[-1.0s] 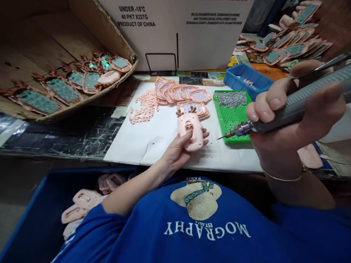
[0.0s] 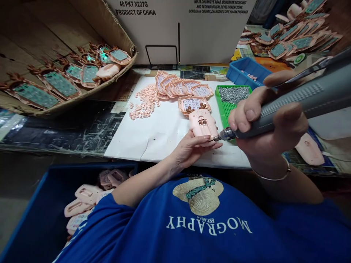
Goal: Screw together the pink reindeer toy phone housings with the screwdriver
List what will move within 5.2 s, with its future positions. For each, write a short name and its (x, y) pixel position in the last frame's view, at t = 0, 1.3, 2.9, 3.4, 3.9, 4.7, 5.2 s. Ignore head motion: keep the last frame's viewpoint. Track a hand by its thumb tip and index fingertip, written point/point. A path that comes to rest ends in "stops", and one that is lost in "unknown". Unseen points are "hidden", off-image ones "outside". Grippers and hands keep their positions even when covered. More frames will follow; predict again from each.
grey electric screwdriver: (296, 102) (292, 110) (300, 93) hidden hidden hidden hidden
pink reindeer toy phone: (203, 126) (207, 132) (207, 134) (166, 144) (168, 162) hidden hidden
pink reindeer housing with circuit board: (59, 83) (59, 83) (59, 83) (59, 83) (59, 83) (59, 83) (3, 52)
left hand: (213, 137)/(211, 126) (205, 130)/(215, 128) (213, 140)/(212, 133) (160, 154)/(164, 139) (168, 172)/(172, 156) (57, 79)/(46, 72) (64, 53)/(57, 66)
right hand: (297, 108)/(276, 84) (280, 115)/(269, 87) (289, 107)/(267, 86) unknown

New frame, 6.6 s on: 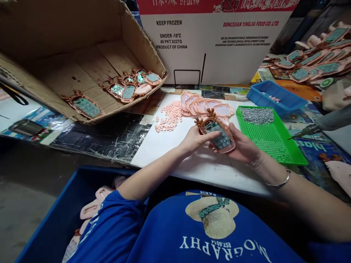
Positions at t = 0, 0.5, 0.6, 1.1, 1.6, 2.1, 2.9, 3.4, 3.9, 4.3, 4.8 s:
pink reindeer housing with circuit board: (218, 135) (230, 112) (228, 113) (214, 120) (215, 118) (221, 145) (220, 146) (226, 157) (226, 176) (224, 189) (225, 191)
left hand: (223, 132)/(218, 133) (189, 111)/(191, 117) (187, 111)/(189, 116) (185, 114)/(186, 117) (193, 119)/(190, 117) (218, 150)/(215, 133) (217, 155)/(217, 141) (226, 164)/(228, 149) (225, 166)/(227, 160) (226, 187)/(224, 180) (225, 187)/(229, 180)
right hand: (228, 124)/(203, 126) (239, 100)/(217, 103) (227, 109)/(217, 102) (211, 131)/(204, 114) (210, 131)/(207, 109) (214, 159)/(218, 132) (212, 161)/(218, 133) (229, 154)/(225, 144) (227, 163)/(228, 164) (229, 184)/(224, 177) (232, 185)/(228, 180)

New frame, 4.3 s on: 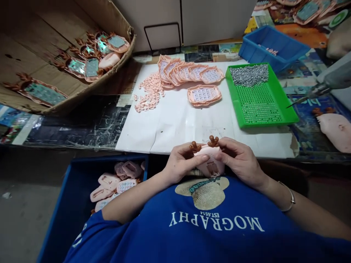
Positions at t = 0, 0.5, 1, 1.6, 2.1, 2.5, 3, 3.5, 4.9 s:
grey electric screwdriver: (336, 76) (336, 76) (336, 76) (336, 76) hidden outside outside outside outside
pink reindeer housing with circuit board: (210, 160) (211, 161) (208, 161) (210, 156) (213, 162) (232, 138) (228, 136) stops
left hand: (209, 158)/(209, 151) (209, 157)/(214, 150) (210, 167)/(209, 156) (201, 146)/(200, 142) (216, 147)/(224, 148) (243, 122)/(235, 123) (240, 122)/(231, 121) (239, 121)/(230, 120) (237, 122)/(229, 119)
right hand: (212, 154)/(209, 148) (216, 155)/(212, 150) (212, 161)/(209, 157) unknown

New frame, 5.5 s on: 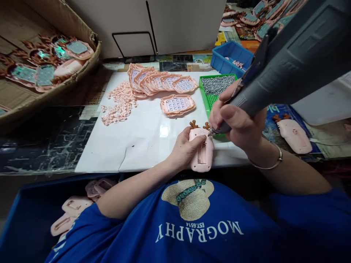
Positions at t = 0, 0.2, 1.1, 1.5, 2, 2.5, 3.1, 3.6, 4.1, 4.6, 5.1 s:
grey electric screwdriver: (288, 66) (300, 66) (296, 38) (330, 13) hidden (277, 65) (319, 25) (306, 36) (333, 16) (312, 82) (311, 55)
pink reindeer housing with circuit board: (201, 149) (201, 150) (201, 149) (201, 150) (201, 151) (200, 152) (205, 177) (196, 137) (193, 134) stops
left hand: (209, 134)/(202, 130) (209, 135)/(202, 130) (206, 142)/(204, 135) (208, 142)/(206, 136) (207, 143)/(207, 136) (207, 143)/(206, 140) (211, 172)/(216, 163) (201, 137)/(202, 125) (198, 132)/(197, 122) (196, 130)/(195, 121) (201, 130)/(197, 123)
right hand: (220, 109)/(225, 98) (221, 110)/(225, 102) (244, 66)/(247, 64) (266, 43)/(269, 42) (228, 87)/(228, 71) (203, 115)/(210, 105) (268, 49)/(266, 53) (253, 62)/(257, 63) (275, 45)/(273, 47) (248, 112)/(242, 94) unknown

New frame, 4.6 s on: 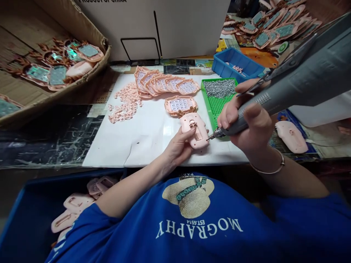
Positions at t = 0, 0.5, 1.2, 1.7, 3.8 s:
grey electric screwdriver: (293, 82) (294, 66) (295, 49) (297, 47) (258, 98)
pink reindeer housing with circuit board: (195, 131) (196, 131) (197, 132) (197, 132) (178, 143)
left hand: (198, 128)/(197, 120) (203, 128)/(199, 122) (203, 129)/(200, 123) (202, 129)/(200, 122) (179, 151)/(179, 139)

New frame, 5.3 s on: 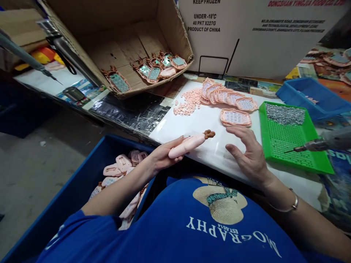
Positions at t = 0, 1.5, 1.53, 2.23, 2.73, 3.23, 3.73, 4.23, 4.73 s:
pink reindeer housing with circuit board: (118, 81) (128, 70) (129, 67) (240, 124) (244, 122) (243, 108) (234, 114) (235, 113) (240, 141)
left hand: (184, 139)/(192, 140) (133, 68)/(123, 69) (134, 65)/(124, 66) (244, 145)/(248, 142) (251, 147)/(256, 152) (236, 161)/(237, 162) (234, 159)/(234, 161) (234, 151)/(236, 153) (240, 144)/(241, 132)
right hand: (225, 145)/(224, 130) (225, 155)/(221, 153) (226, 154)/(221, 152) (255, 121)/(234, 127) (255, 120)/(244, 130) (237, 118)/(237, 100) (229, 124)/(227, 107) (228, 121)/(229, 105) (231, 154)/(236, 128)

